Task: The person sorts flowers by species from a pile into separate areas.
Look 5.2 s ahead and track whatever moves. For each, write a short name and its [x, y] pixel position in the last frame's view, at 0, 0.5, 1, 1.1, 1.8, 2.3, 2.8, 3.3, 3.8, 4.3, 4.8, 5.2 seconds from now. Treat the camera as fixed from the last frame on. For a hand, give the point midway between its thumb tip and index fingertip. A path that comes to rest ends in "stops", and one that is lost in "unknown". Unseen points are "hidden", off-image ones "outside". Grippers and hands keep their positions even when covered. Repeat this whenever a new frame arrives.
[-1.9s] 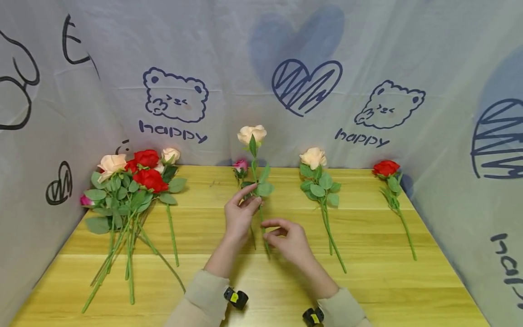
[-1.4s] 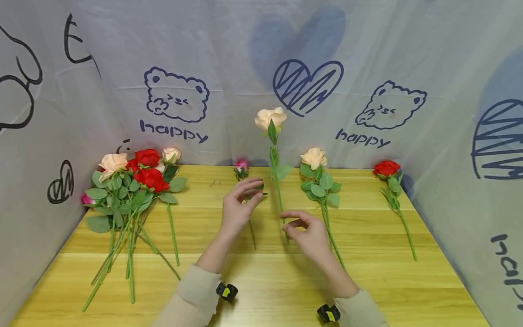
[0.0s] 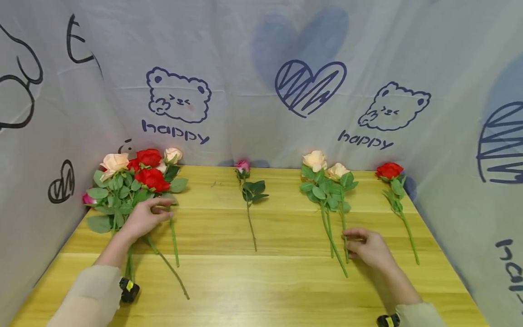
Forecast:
cream rose with bare stem: [171, 213] [170, 213] [169, 212] [169, 212] [181, 206] [200, 195] [230, 192] [248, 197] [256, 199] [269, 194] [305, 190] [339, 196]
small peach rosebud with dark stem: [154, 197] [154, 197] [154, 197] [154, 197] [161, 192] [160, 187] [174, 201] stops
left hand: [178, 206] [178, 213] [176, 212] [176, 211] [187, 200] [205, 191] [234, 192] [255, 203] [262, 205] [255, 201] [220, 199] [190, 199]
right hand: [338, 234] [335, 236] [336, 235] [336, 235] [337, 232] [329, 211] [278, 217] [257, 235] [262, 236] [272, 232] [304, 226] [332, 228]

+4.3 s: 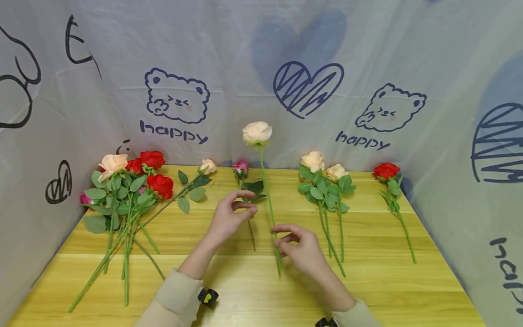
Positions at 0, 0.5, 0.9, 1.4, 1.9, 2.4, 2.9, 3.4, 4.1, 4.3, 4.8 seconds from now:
cream rose with bare stem: [268, 193] [304, 190] [338, 196] [339, 206] [336, 209] stops
small peach rosebud with dark stem: [173, 201] [173, 201] [173, 201] [176, 199] [176, 201] [175, 202] [175, 202] [173, 204] [180, 189] [190, 179] [232, 187]
left hand: [254, 201] [219, 199] [188, 199] [175, 206] [173, 209] [173, 212] [173, 213] [173, 213] [182, 200] [192, 196] [233, 204]
right hand: [271, 232] [303, 226] [330, 227] [338, 232] [334, 236] [334, 236] [334, 237] [334, 235] [327, 219] [311, 215] [272, 225]

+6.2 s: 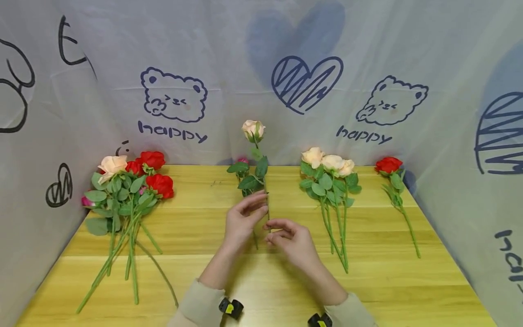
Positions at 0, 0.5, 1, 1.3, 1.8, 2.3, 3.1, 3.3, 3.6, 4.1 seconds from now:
small peach rosebud with dark stem: [265, 182] [295, 172] [329, 187] [333, 196] [334, 199] stops
large red rose: [127, 235] [127, 235] [127, 235] [127, 235] [127, 235] [125, 235] [127, 232] [128, 232] [129, 226] [148, 201]
left hand: [265, 200] [240, 193] [187, 193] [156, 198] [133, 216] [135, 227] [138, 225] [139, 225] [138, 218] [156, 194]
right hand: [266, 226] [292, 221] [326, 224] [335, 228] [334, 233] [335, 233] [334, 233] [334, 233] [334, 227] [319, 214]

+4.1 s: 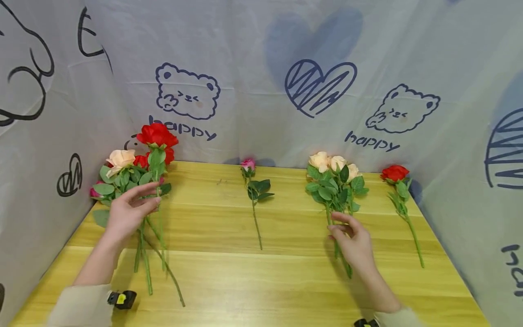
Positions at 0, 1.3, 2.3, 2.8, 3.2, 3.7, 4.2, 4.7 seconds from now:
large red rose: [159, 196] [268, 202] [295, 196] [337, 193] [369, 197] [393, 206] [391, 211] [391, 210]
left hand: [164, 189] [264, 196] [261, 195] [210, 190] [168, 197] [148, 211] stops
right hand: [325, 218] [269, 235] [291, 229] [329, 223] [360, 224] [385, 228] stops

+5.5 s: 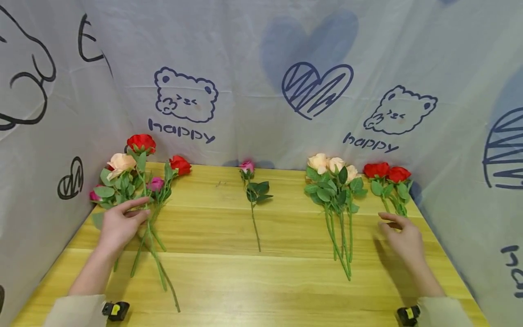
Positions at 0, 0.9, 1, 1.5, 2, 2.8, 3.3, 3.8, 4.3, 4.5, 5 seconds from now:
long-stemmed red rose: [148, 209] [219, 195] [227, 196] [255, 202] [262, 205] [279, 201] [327, 192] [374, 196] [407, 212] [407, 215] [406, 218]
left hand: [154, 202] [220, 191] [228, 192] [257, 198] [261, 200] [251, 197] [209, 196] [167, 204] [160, 216] [160, 219] [161, 221]
right hand: [371, 215] [302, 220] [294, 222] [269, 234] [266, 237] [283, 232] [322, 223] [365, 225] [398, 235] [401, 237] [399, 239]

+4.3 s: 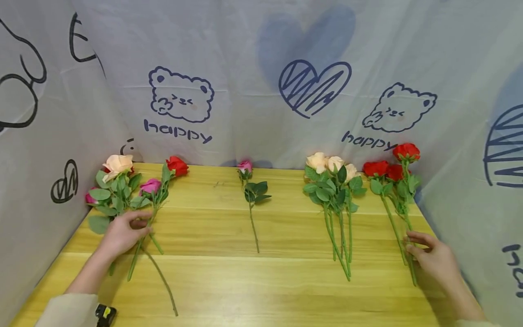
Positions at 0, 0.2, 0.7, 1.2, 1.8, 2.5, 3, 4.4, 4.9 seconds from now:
red rose with leafy stem: [154, 213] [156, 213] [156, 214] [156, 213] [160, 203] [195, 185] [239, 186] [303, 178] [350, 182]
left hand: [157, 218] [157, 221] [158, 223] [159, 221] [167, 208] [204, 199] [242, 202] [232, 200] [182, 197]
right hand: [398, 234] [401, 236] [399, 239] [399, 235] [367, 220] [296, 231] [262, 241] [300, 233] [341, 228]

